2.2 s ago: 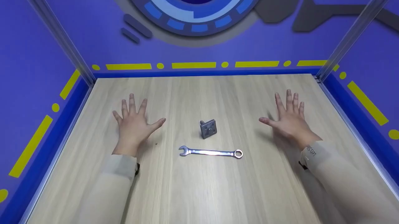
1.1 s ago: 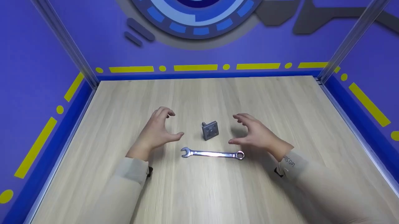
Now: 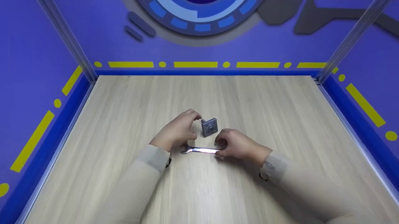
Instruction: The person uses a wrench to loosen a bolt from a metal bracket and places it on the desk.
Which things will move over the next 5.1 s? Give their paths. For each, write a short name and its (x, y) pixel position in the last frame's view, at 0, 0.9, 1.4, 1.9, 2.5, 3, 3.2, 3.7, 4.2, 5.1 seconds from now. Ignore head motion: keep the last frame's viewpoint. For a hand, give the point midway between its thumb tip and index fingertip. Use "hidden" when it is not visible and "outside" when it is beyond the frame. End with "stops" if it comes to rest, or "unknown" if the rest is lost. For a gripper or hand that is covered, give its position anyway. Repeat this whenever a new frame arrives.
silver combination wrench: (211, 151) (210, 150) (214, 149) (219, 140) (224, 122) (216, 116) (214, 114) (213, 105) (220, 106) (222, 99)
square metal bracket: (209, 127) (209, 127) (204, 127) (198, 117) (189, 111) (187, 105) (187, 102) (188, 94) (195, 102) (192, 95)
silver hex bolt: (210, 127) (210, 127) (205, 127) (200, 117) (192, 110) (190, 104) (191, 101) (191, 92) (197, 101) (194, 93)
left hand: (200, 128) (211, 130) (206, 130) (200, 119) (192, 114) (190, 109) (189, 105) (191, 96) (198, 104) (195, 98)
right hand: (218, 152) (217, 154) (219, 155) (224, 145) (230, 128) (221, 123) (219, 120) (217, 111) (221, 109) (226, 103)

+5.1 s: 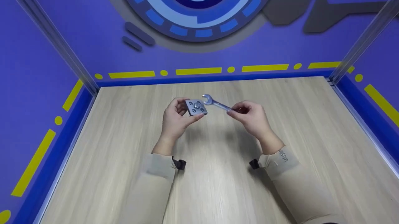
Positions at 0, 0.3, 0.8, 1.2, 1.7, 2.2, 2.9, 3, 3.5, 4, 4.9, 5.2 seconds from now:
silver combination wrench: (228, 110) (223, 113) (220, 115) (222, 116) (226, 129) (240, 107) (227, 118) (226, 118) (230, 120) (237, 127) (231, 115) (231, 116)
square metal bracket: (196, 107) (196, 107) (194, 108) (198, 110) (205, 143) (204, 121) (201, 114) (201, 114) (206, 121) (219, 143) (204, 112) (205, 112)
silver hex bolt: (197, 105) (198, 104) (197, 105) (200, 108) (207, 140) (205, 120) (204, 112) (204, 113) (208, 119) (221, 141) (206, 110) (207, 110)
left hand: (198, 110) (199, 109) (199, 110) (201, 113) (208, 144) (207, 124) (205, 118) (205, 118) (210, 124) (222, 147) (209, 115) (209, 114)
right hand: (232, 113) (227, 118) (224, 120) (225, 121) (229, 132) (242, 113) (230, 123) (229, 123) (232, 126) (241, 129) (235, 121) (234, 122)

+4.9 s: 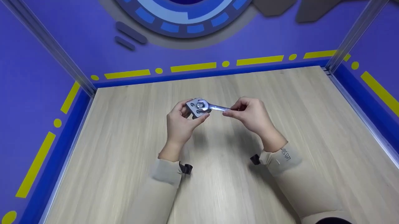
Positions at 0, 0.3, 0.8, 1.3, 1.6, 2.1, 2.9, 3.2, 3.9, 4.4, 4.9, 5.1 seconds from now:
silver combination wrench: (225, 110) (225, 111) (231, 113) (237, 119) (239, 107) (226, 111) (223, 113) (228, 116) (245, 108) (226, 111) stops
square metal bracket: (198, 108) (199, 108) (204, 116) (209, 135) (204, 119) (196, 108) (194, 109) (203, 120) (209, 124) (197, 110) stops
silver hex bolt: (200, 105) (201, 105) (207, 114) (211, 133) (206, 117) (199, 104) (196, 106) (205, 117) (211, 122) (199, 106) stops
left hand: (203, 110) (203, 110) (209, 119) (213, 138) (208, 123) (202, 110) (201, 110) (209, 123) (213, 128) (203, 112) stops
right hand: (229, 115) (229, 116) (234, 118) (241, 123) (243, 112) (230, 115) (226, 119) (232, 120) (246, 113) (230, 116) stops

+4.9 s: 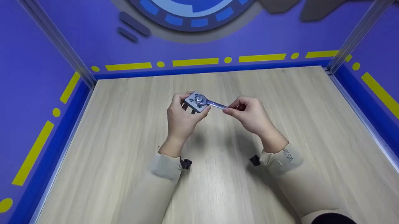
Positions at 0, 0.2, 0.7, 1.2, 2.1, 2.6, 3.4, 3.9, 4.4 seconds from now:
silver combination wrench: (225, 108) (226, 107) (236, 115) (245, 110) (291, 87) (291, 100) (289, 103) (290, 106) (290, 106)
square metal bracket: (196, 102) (198, 104) (212, 126) (213, 130) (203, 117) (201, 115) stops
silver hex bolt: (199, 99) (200, 101) (214, 123) (214, 128) (205, 115) (203, 113) (204, 112) stops
left hand: (203, 104) (205, 106) (217, 129) (216, 135) (207, 121) (206, 119) stops
right hand: (229, 113) (230, 112) (239, 121) (248, 115) (294, 91) (294, 104) (293, 107) (282, 96) (249, 92)

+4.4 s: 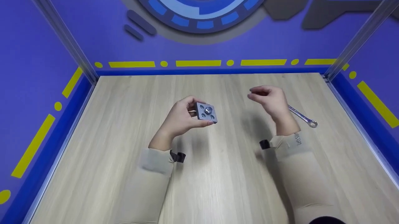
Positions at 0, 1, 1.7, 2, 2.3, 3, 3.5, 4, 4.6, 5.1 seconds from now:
silver hex bolt: (209, 110) (213, 116) (215, 114) (216, 115) (216, 116) (216, 114) (215, 115) (216, 116) (212, 113) (212, 115)
left hand: (211, 116) (218, 121) (218, 119) (218, 119) (219, 120) (219, 120) (219, 120) (217, 119) (211, 117) (211, 118)
right hand: (251, 95) (216, 120) (218, 121) (218, 116) (217, 119) (218, 115) (218, 120) (218, 120) (215, 117) (213, 119)

